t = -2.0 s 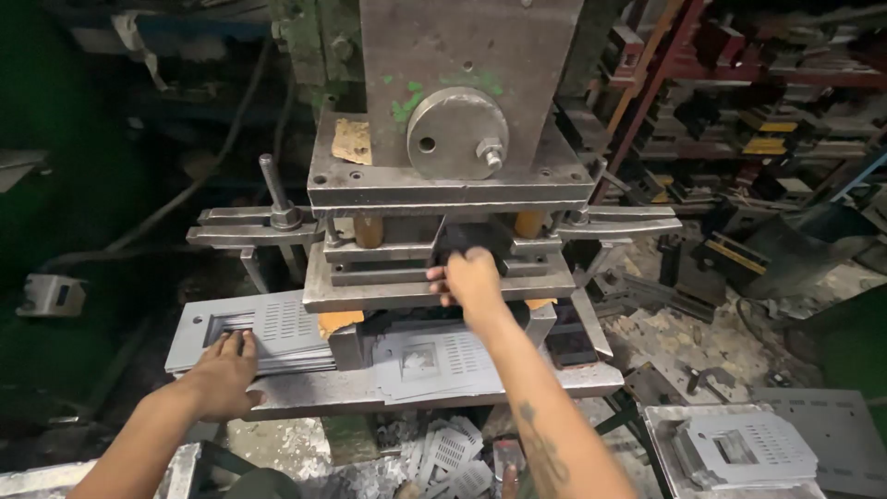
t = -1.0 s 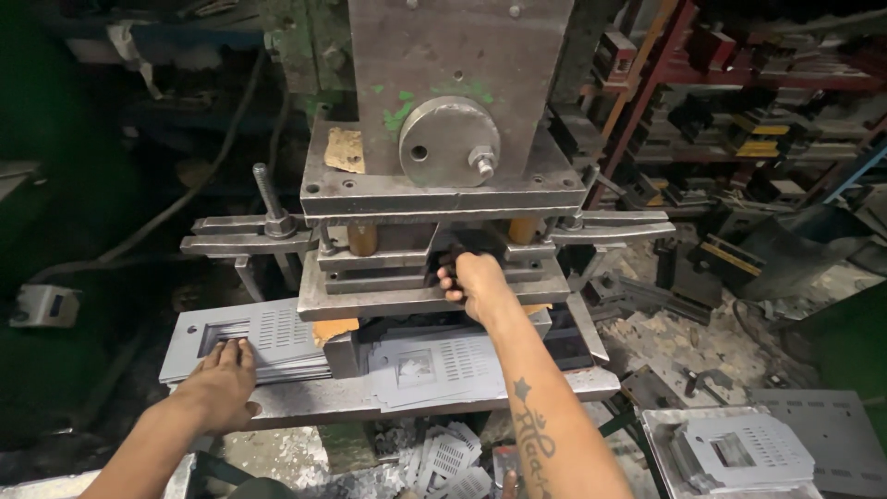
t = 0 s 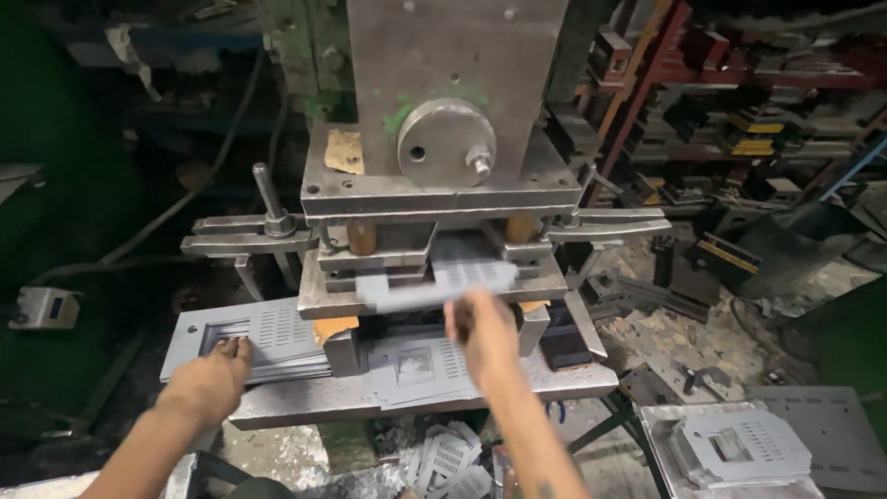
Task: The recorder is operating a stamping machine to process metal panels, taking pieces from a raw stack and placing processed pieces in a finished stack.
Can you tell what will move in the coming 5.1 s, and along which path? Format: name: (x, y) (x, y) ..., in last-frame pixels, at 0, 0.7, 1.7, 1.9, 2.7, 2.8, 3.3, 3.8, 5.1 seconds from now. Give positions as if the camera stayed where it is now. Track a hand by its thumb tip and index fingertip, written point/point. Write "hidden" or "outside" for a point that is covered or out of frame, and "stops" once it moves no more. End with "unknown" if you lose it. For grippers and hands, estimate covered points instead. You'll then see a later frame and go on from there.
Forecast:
grey slotted metal panel: (437, 284) (435, 367) (435, 367) (435, 367) (435, 367) (435, 367) (435, 367) (435, 367) hidden
grey slotted metal panel: (248, 335) (214, 389) (442, 267) (442, 270) (437, 267) (437, 268) (437, 270) (437, 272) (441, 367)
grey slotted metal panel: hidden (250, 334) (250, 334) (250, 334) (250, 334) (250, 334) (250, 334) (250, 334) (230, 405)
left hand: (227, 378)/(239, 343) (187, 447)/(196, 422) (257, 395)/(242, 348) (248, 383)/(241, 355) (244, 384)/(241, 343) (244, 384)/(241, 342) (227, 380)/(239, 344) (228, 373)/(240, 348) (202, 474)/(202, 446)
right hand: (463, 294)/(458, 303) (434, 413)/(428, 414) (471, 265)/(464, 265) (457, 268)/(446, 271) (450, 262)/(441, 263) (449, 261)/(440, 261) (450, 262)/(441, 262) (454, 268)/(442, 262) (393, 448)/(391, 436)

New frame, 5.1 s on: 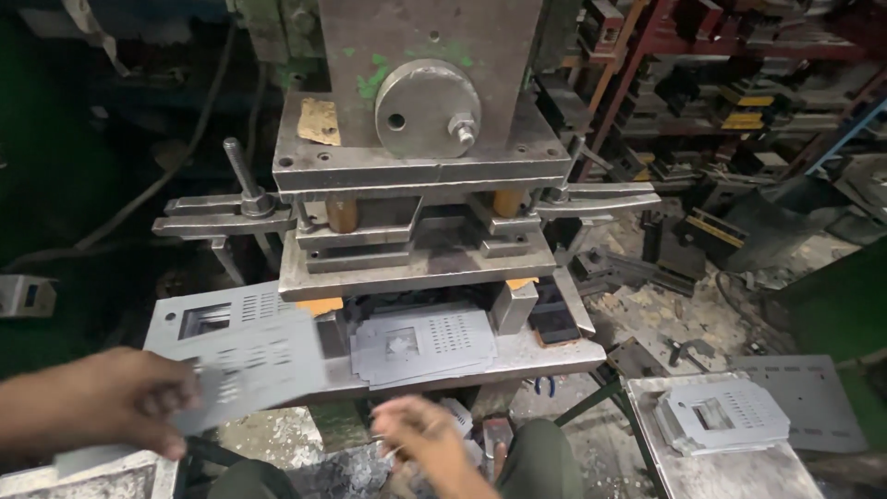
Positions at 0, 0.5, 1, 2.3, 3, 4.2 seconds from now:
grey slotted metal panel: (208, 385) (418, 327) (436, 251) (427, 247) (427, 248) (421, 344)
grey slotted metal panel: (229, 315) (229, 315) (229, 315) (229, 315) (229, 315) (199, 392)
left hand: (181, 455)/(180, 428) (286, 362)/(271, 317) (227, 384)/(223, 323) (233, 386)/(225, 330) (232, 382)/(226, 328) (208, 449)/(185, 446)
right hand: (379, 424)/(378, 412) (446, 350)/(438, 338) (449, 257)/(451, 252) (443, 241)/(428, 238) (444, 242)/(427, 238) (377, 436)/(373, 428)

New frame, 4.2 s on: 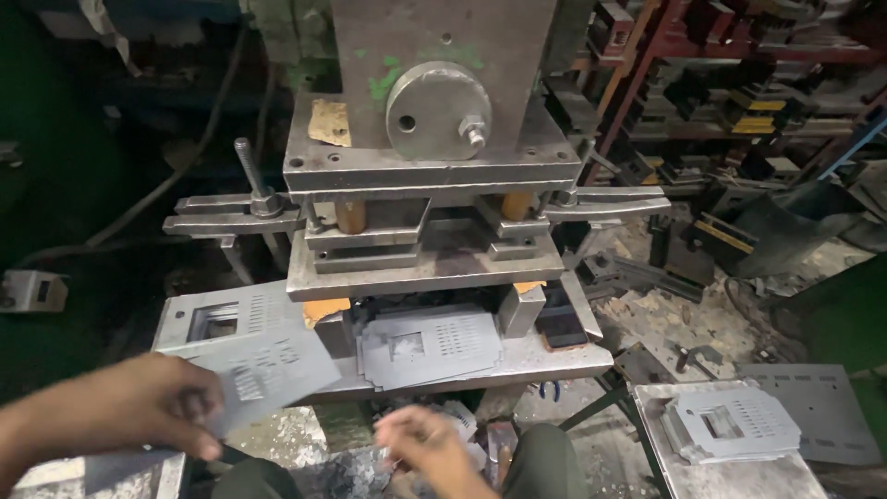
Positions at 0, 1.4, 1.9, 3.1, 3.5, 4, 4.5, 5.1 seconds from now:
grey slotted metal panel: (211, 391) (430, 251) (430, 251) (432, 253) (434, 281) (430, 343) stops
grey slotted metal panel: (237, 316) (237, 316) (237, 316) (237, 316) (237, 316) (231, 332) (313, 422) (434, 251)
left hand: (218, 448)/(196, 444) (256, 374)/(229, 325) (257, 380)/(229, 328) (241, 376)/(231, 327) (219, 358)/(227, 336) (215, 375)/(220, 354) (287, 486)/(287, 458) (255, 387)/(245, 320)
right hand: (384, 438)/(381, 431) (443, 236)/(428, 241) (447, 244)/(435, 237) (450, 240)/(437, 235) (467, 306)/(459, 311) (461, 372)/(448, 380) (351, 444)/(361, 405) (471, 267)/(463, 262)

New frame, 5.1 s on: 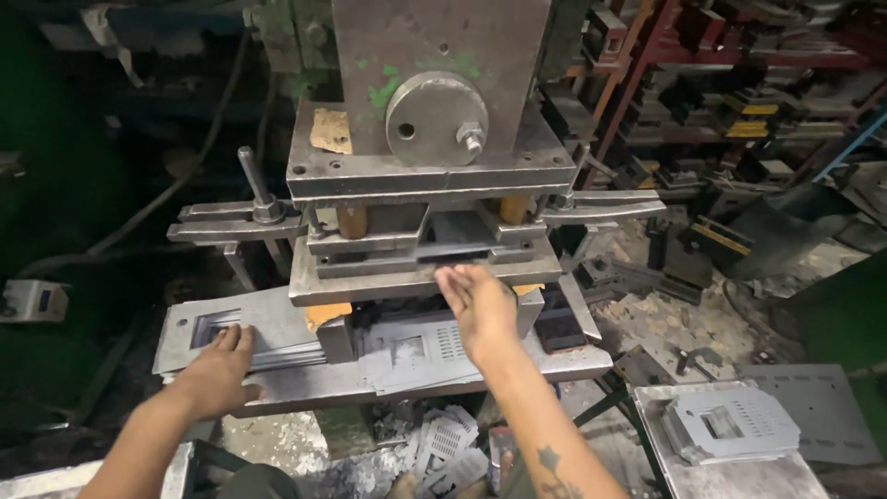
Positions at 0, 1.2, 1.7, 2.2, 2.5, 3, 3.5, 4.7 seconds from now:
grey slotted metal panel: (432, 256) (433, 257) (432, 256) (432, 257) (429, 253) (430, 356) stops
grey slotted metal panel: (240, 326) (240, 326) (240, 326) (240, 326) (240, 326) (227, 332) (231, 451) (428, 255)
left hand: (256, 394)/(245, 328) (256, 401)/(247, 332) (256, 399)/(249, 331) (256, 394)/(247, 330) (251, 385)/(242, 326) (209, 368)/(225, 341) outside/(234, 478) (260, 392)/(241, 329)
right hand: (470, 272)/(462, 267) (446, 245)/(435, 248) (446, 244)/(436, 247) (452, 247)/(436, 243) (454, 239)/(443, 243) (461, 376)/(454, 373) outside (451, 246)/(440, 239)

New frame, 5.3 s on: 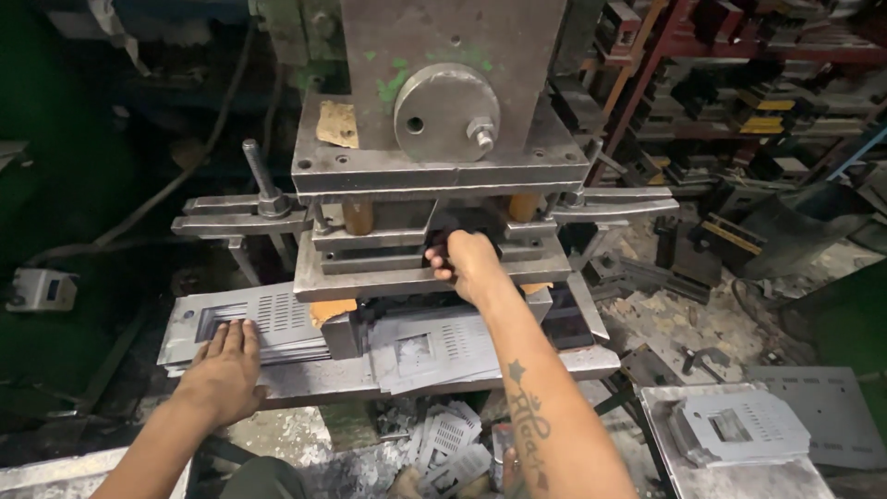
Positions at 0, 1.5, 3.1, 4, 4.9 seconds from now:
grey slotted metal panel: (435, 254) (433, 254) (434, 350) stops
grey slotted metal panel: (245, 322) (245, 322) (226, 413) (437, 265) (437, 253)
left hand: (261, 389)/(243, 325) (238, 366)/(245, 323) (220, 490)/(245, 438) (260, 381)/(245, 321) (259, 387)/(246, 326)
right hand: (451, 246)/(432, 241) (456, 250)/(452, 256) (331, 491)/(324, 466) (453, 278)/(444, 271) (452, 242)/(443, 245)

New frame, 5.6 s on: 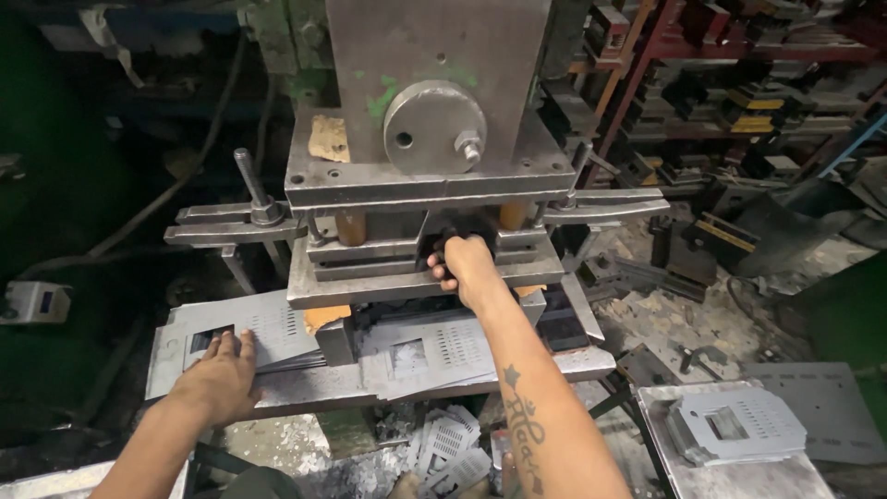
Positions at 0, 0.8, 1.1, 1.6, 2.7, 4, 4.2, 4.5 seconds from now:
grey slotted metal panel: (431, 256) (434, 313) (432, 357) stops
grey slotted metal panel: (234, 338) (234, 338) (217, 343) (273, 349) (429, 258) stops
left hand: (257, 393)/(243, 334) (219, 385)/(243, 331) (182, 381)/(220, 337) (238, 408)/(275, 335) (251, 388)/(243, 337) (254, 396)/(246, 340) (250, 393)/(245, 340) (247, 388)/(246, 338)
right hand: (451, 249)/(438, 250) (472, 339)/(459, 344) (469, 376)/(460, 380) (356, 418)/(339, 396) (443, 247)/(432, 250) stops

